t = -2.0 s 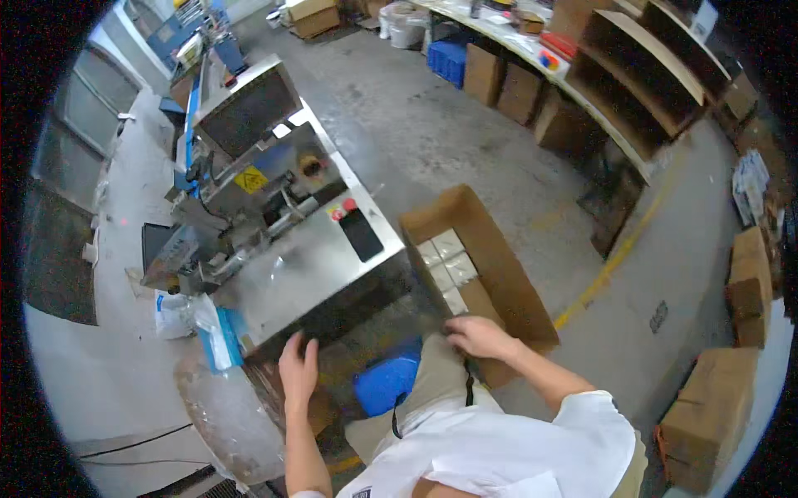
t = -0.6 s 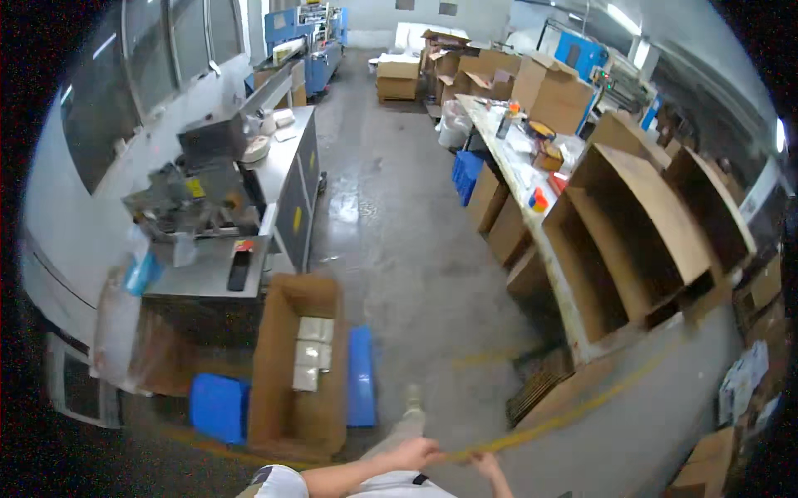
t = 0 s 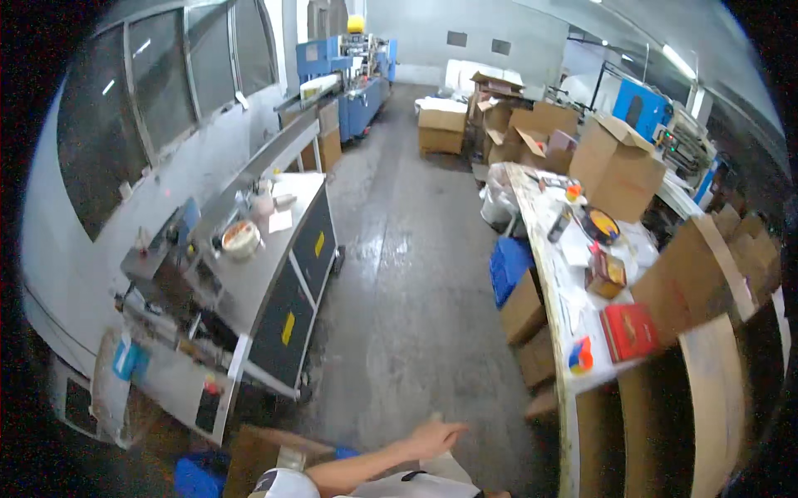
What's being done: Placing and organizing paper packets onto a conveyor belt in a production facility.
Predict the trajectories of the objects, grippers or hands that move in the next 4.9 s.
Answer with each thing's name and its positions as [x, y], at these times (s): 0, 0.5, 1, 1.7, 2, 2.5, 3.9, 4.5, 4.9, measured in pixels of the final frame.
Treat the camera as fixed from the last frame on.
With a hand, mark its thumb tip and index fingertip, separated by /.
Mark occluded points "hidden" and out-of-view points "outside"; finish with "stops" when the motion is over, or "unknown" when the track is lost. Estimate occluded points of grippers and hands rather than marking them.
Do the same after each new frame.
left hand: [458, 438]/[467, 428] [421, 274]/[419, 268] [415, 156]/[415, 163] [361, 119]/[358, 125] [348, 96]/[345, 101] [324, 88]/[321, 94] [315, 92]/[311, 93] [319, 84]/[315, 84] [324, 82]/[321, 81]
right hand: [489, 477]/[491, 479] [459, 262]/[461, 262] [415, 167]/[415, 168] [389, 136]/[391, 138] [416, 156]/[416, 157] [397, 122]/[398, 123] [367, 111]/[369, 116] stops

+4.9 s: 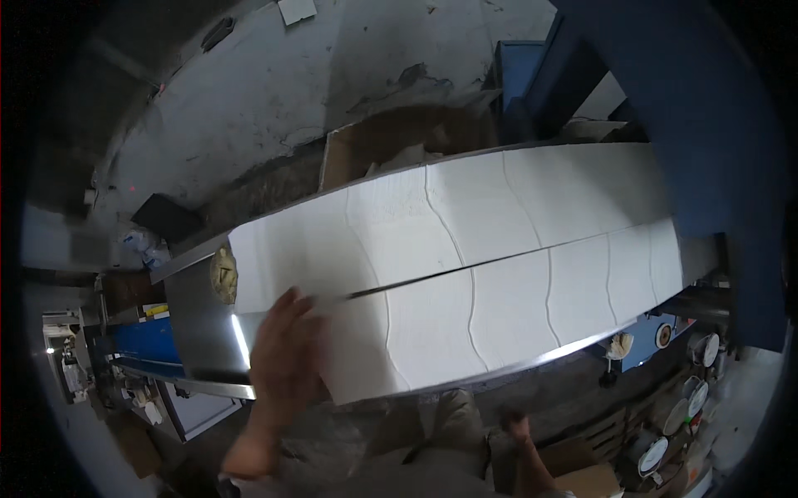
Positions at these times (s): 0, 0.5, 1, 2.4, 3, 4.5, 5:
left hand: [331, 348]/[331, 314] [427, 282]/[434, 229] [571, 352]/[606, 289] [515, 319]/[506, 329] [445, 462]/[443, 451] [496, 435]/[495, 435] [495, 367]/[470, 357]
right hand: [510, 417]/[509, 415] [513, 400]/[509, 405] [506, 416]/[504, 416] [510, 412]/[506, 414] [490, 465]/[487, 464] [607, 454]/[599, 454] [628, 405]/[625, 411]

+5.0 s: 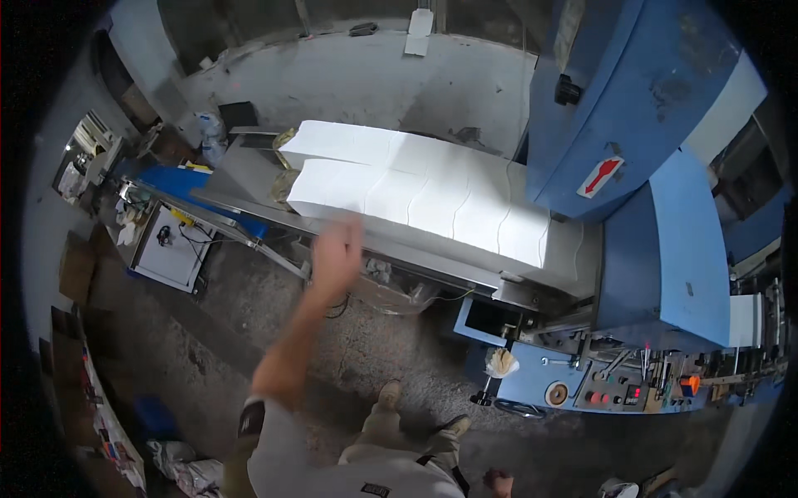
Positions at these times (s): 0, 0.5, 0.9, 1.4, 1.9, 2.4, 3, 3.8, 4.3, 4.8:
small black control knob: hidden hidden hidden hidden [599, 382] [601, 388] [607, 390] [620, 394] stops
left hand: [372, 232]/[364, 227] [426, 189]/[418, 194] [462, 240]/[468, 235] [516, 336]/[519, 331] [500, 437]/[496, 422] [488, 455]/[487, 445] [479, 458]/[474, 449] [485, 456]/[480, 450] [566, 428]/[568, 443] [487, 478]/[499, 450]
right hand: [506, 474]/[500, 479] [479, 479]/[479, 485] [477, 468]/[475, 474] [481, 480]/[479, 484] [543, 462]/[537, 466] [614, 399]/[622, 398] [611, 398]/[616, 394] [615, 401]/[625, 396] [556, 448]/[565, 434] [503, 441]/[482, 431]

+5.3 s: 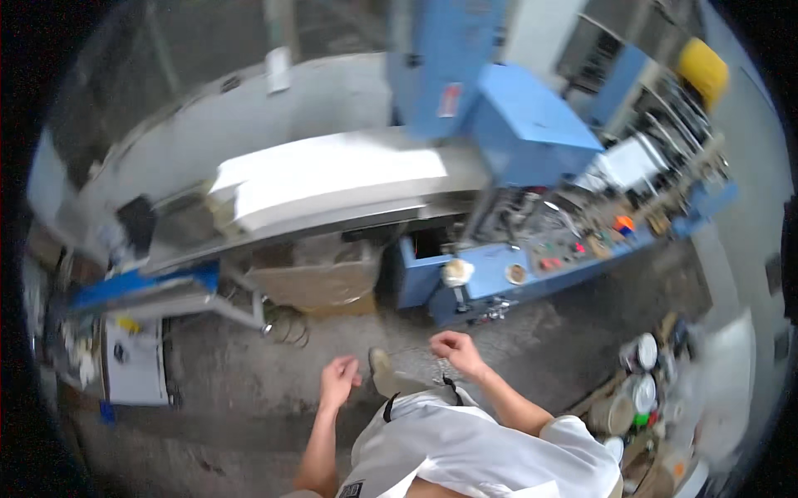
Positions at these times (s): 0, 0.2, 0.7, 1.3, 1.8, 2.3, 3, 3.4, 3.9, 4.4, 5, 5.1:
silvery tape-wrapped cylindrical weight: [224, 214] [224, 214] [224, 214] [226, 223] [218, 211] [292, 246] [245, 243] [250, 239] [291, 235] [271, 232] [284, 233] [294, 237]
white paper napkin stack: [258, 203] [258, 203] [258, 203] [258, 203] [249, 212] [252, 198] [178, 242] [161, 242] stops
white paper napkin stack: hidden hidden [282, 197] [282, 197] [282, 197] [282, 197] [282, 197] [282, 197] [281, 196] [256, 216] [272, 200] [272, 197]
left hand: [354, 366]/[353, 360] [292, 343]/[287, 331] [195, 245]/[193, 243] [202, 214]/[208, 214] [235, 222]/[237, 224] [262, 207]/[245, 198] [167, 248]/[176, 245] [176, 228]/[181, 225] [294, 200]/[270, 195] [242, 219]/[244, 209] [278, 203]/[253, 193] [283, 198]/[254, 186]
right hand: [433, 345]/[431, 346] [378, 333]/[379, 334] [231, 256]/[232, 249] [236, 239]/[222, 213] [223, 239]/[241, 196] [303, 250]/[318, 240] [245, 234]/[268, 229] [250, 228]/[272, 225] [305, 228]/[305, 228] [284, 221]/[290, 222] [296, 222]/[302, 224] [309, 226]/[309, 228]

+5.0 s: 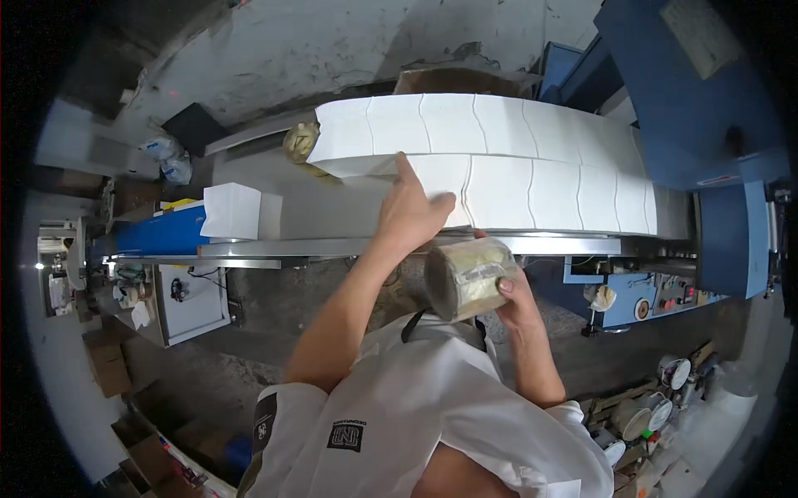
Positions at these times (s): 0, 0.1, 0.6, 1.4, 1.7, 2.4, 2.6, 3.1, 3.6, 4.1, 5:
silvery tape-wrapped cylindrical weight: [470, 278] [485, 292] [486, 296] [464, 267] [469, 262] [526, 302] [545, 304] [515, 275] [529, 264] [531, 272] [550, 265]
white paper napkin stack: [436, 189] [442, 188] [449, 187] [297, 207] [277, 210] stops
white paper napkin stack: [500, 192] [500, 192] [500, 192] [500, 192] [500, 192] [505, 194] [510, 192] [440, 196] [335, 207] [318, 205] [318, 205]
white paper napkin stack: [556, 195] [556, 195] [556, 195] [556, 195] [556, 195] [556, 195] [556, 195] [556, 195] [556, 195] [556, 195] [462, 195]
left hand: [448, 200]/[396, 162] [460, 197]/[400, 154] [463, 203]/[407, 157] [270, 214]/[266, 198] [322, 207]/[275, 182] [528, 205]/[468, 167] [521, 207]/[472, 168] [410, 213]/[392, 187] [412, 213]/[401, 192] [490, 198]/[461, 186] [424, 208]/[418, 186]
right hand: [503, 285]/[482, 241] [521, 295]/[493, 251] [516, 301]/[490, 255] [497, 270]/[478, 225] [496, 267]/[488, 224] [560, 306]/[529, 261] [576, 308]/[546, 263] [551, 270]/[517, 233] [562, 265]/[538, 225] [567, 271]/[531, 234] [587, 265]/[552, 226]

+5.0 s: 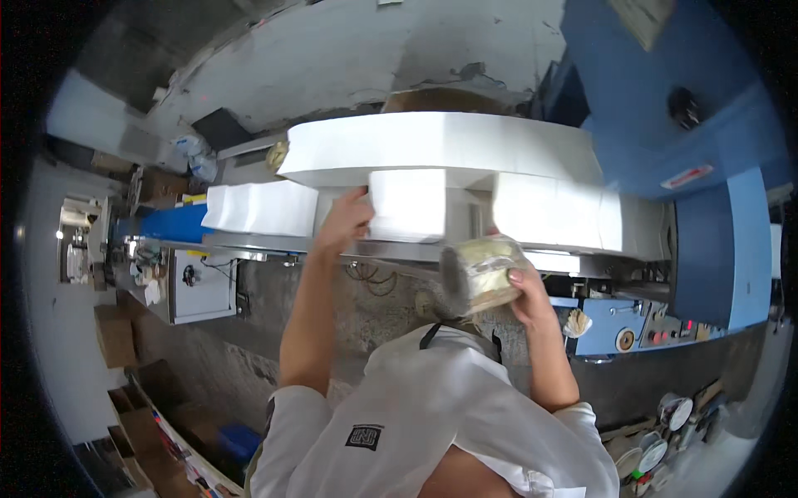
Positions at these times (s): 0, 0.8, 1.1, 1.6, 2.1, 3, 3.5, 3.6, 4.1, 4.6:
silvery tape-wrapped cylindrical weight: [483, 274] [493, 273] [531, 300] [534, 292] [543, 275] [578, 306] [567, 301] [573, 303] [568, 317] [573, 319]
white paper napkin stack: [408, 204] [330, 204] stops
white paper napkin stack: [524, 210] [524, 210] [533, 203] [514, 207] [377, 204] [390, 207] stops
left hand: [374, 215]/[379, 196] [409, 244]/[408, 238] [548, 217]/[503, 182] [498, 211]/[472, 171] [425, 210]/[423, 184] [594, 225]/[545, 190] [578, 228]/[538, 183] [586, 232]/[546, 187] [588, 224]/[543, 181] [564, 216]/[549, 182]
right hand: [514, 274]/[496, 237] [523, 274]/[508, 244] [571, 300]/[537, 262] [569, 293]/[540, 254] [576, 276]/[557, 240] [610, 310]/[583, 272] [600, 306]/[581, 276] [606, 307]/[583, 268] [602, 325]/[576, 283] [604, 327]/[582, 284]

